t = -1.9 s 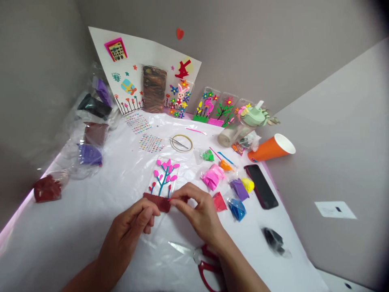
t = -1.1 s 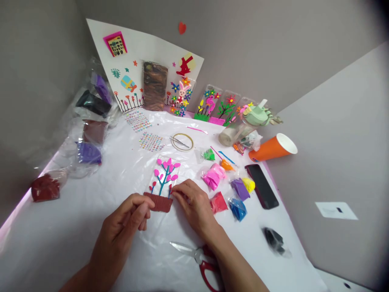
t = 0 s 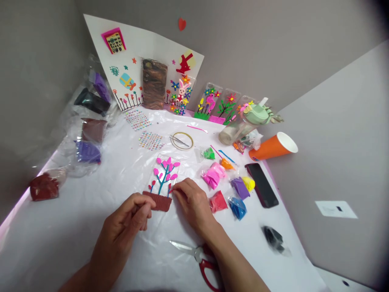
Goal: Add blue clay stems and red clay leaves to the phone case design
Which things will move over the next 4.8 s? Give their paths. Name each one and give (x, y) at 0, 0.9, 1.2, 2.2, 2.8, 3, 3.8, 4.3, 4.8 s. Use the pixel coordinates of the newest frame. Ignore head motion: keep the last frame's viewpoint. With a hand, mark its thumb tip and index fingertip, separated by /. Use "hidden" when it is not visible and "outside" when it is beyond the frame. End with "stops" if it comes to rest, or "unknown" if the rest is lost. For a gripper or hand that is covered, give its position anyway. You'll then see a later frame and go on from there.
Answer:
bag of red clay: (218, 202) (218, 202) (218, 202) (207, 214) (181, 223) (180, 223) (202, 205) (207, 203) (184, 221)
left hand: (149, 203)/(152, 210) (166, 223)/(166, 232) (166, 223)/(166, 234) (167, 226)/(174, 223) (168, 227)/(174, 219) (168, 226)/(172, 224) (165, 223)/(166, 233) (166, 220)/(165, 217) (169, 222)/(175, 220)
right hand: (176, 191)/(171, 193) (177, 194)/(169, 195) (176, 196)/(170, 201) (207, 218)/(199, 203) (175, 231)/(177, 221) (172, 232)/(175, 222) (199, 209)/(201, 195) (210, 206)/(206, 193) (179, 225)/(178, 209)

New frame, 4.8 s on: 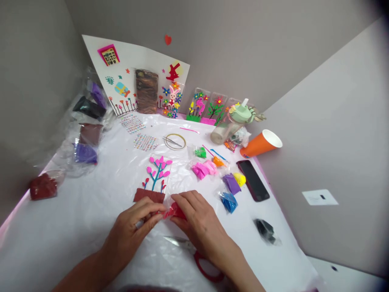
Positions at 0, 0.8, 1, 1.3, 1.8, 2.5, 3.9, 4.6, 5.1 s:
bag of red clay: (174, 212) (182, 203) (196, 198) (190, 197) (198, 197) stops
small red clay leaf: (156, 216) (157, 223) (155, 209) (148, 203) (148, 208) (156, 201) (156, 211) (144, 192) (128, 183)
small red clay leaf: hidden hidden hidden hidden hidden hidden hidden (181, 199) (173, 195)
left hand: (161, 214)/(167, 213) (158, 219)/(155, 225) (153, 205)/(156, 207) (149, 199)/(155, 199) (149, 197)/(150, 213) (156, 203)/(157, 213) (159, 209)/(156, 214) (142, 191)/(147, 187) (130, 183)/(131, 182)
right hand: (171, 217)/(169, 201) (179, 205)/(177, 199) (199, 198)/(192, 194) (194, 197)/(184, 190) (168, 205)/(160, 205) (162, 212)/(158, 198) (158, 216)/(157, 220) (176, 204)/(177, 200) (172, 192)/(172, 194)

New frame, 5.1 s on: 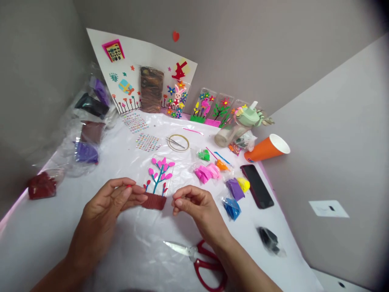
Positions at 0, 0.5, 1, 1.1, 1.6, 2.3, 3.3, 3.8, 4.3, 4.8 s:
red-handled scissors: (195, 254) (195, 254) (195, 254) (195, 254) (195, 254) (195, 254) (195, 254) (196, 257) (203, 265) (203, 265)
small red clay leaf: (175, 202) (159, 188) (155, 184) (153, 185) (150, 187) stops
right hand: (174, 199)/(174, 200) (156, 186)/(159, 191) (153, 182)/(154, 189) (154, 185)/(152, 189) (153, 189)/(147, 188) (150, 188)/(145, 189) (150, 185)/(147, 189) (153, 195)/(149, 193) (154, 191)/(149, 191) (157, 187)/(151, 188)

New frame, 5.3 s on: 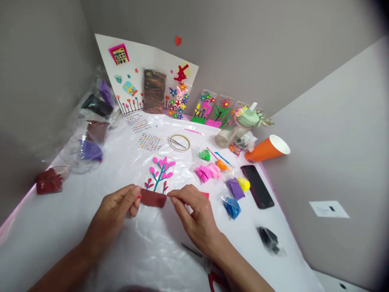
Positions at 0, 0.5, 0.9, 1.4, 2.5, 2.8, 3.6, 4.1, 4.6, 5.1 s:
small red clay leaf: hidden (160, 192) (165, 188) (165, 187) (165, 187) (165, 187) (165, 188) stops
left hand: (140, 186)/(136, 208) (159, 194)/(156, 191) (163, 188)/(164, 189) (163, 187)/(164, 187) (162, 187)/(166, 184) (161, 186)/(166, 182) (156, 201)/(166, 189) (155, 200)/(166, 189) (153, 198)/(159, 187) (126, 193)/(128, 191)
right hand: (173, 197)/(166, 200) (178, 194)/(171, 196) (179, 194)/(171, 195) (177, 195)/(170, 196) (177, 195)/(170, 197) (178, 196)/(171, 197) (177, 196)/(171, 196) (179, 195)/(172, 195) (181, 194)/(173, 195) (275, 166)/(260, 179)

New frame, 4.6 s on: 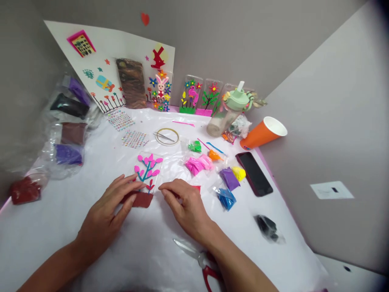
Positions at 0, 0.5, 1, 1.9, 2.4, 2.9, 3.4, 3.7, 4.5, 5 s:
red-handled scissors: (202, 259) (202, 259) (191, 251) (219, 232) stops
clear phone case with pink clay tree: (145, 178) (145, 178) (145, 178) (145, 178) (145, 178) (149, 186) stops
pink sculpting knife: (184, 123) (184, 123) (184, 123) (184, 123) (180, 122) (175, 184) (166, 190) stops
left hand: (135, 198)/(142, 185) (104, 195)/(110, 192) (112, 216)/(118, 204) (93, 180)/(105, 177) (112, 188)/(117, 178) (122, 197)/(129, 191) (124, 200)/(137, 187) stops
right hand: (164, 191)/(156, 192) (254, 149)/(242, 167) (200, 275)/(192, 259) (197, 139)/(199, 133) (178, 127)/(181, 121) (172, 181)/(168, 187) (161, 187)/(160, 192) stops

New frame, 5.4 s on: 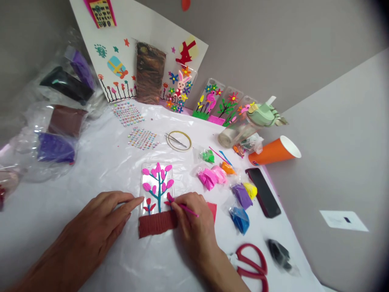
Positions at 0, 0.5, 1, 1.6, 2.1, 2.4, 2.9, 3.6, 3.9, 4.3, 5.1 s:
pink sculpting knife: (183, 207) (191, 204) (188, 207) (186, 205) (187, 206) (183, 210) (183, 213) (184, 210) (179, 212) (180, 215) (187, 210)
right hand: (177, 202)/(173, 208) (182, 200)/(178, 205) (182, 203)/(180, 207) (182, 203)/(178, 206) (183, 203)/(178, 207) (181, 205)/(175, 211) (182, 207)/(175, 213) (179, 205)/(174, 209) (178, 205)/(170, 213) (179, 209)/(171, 216) (185, 209)/(178, 212)

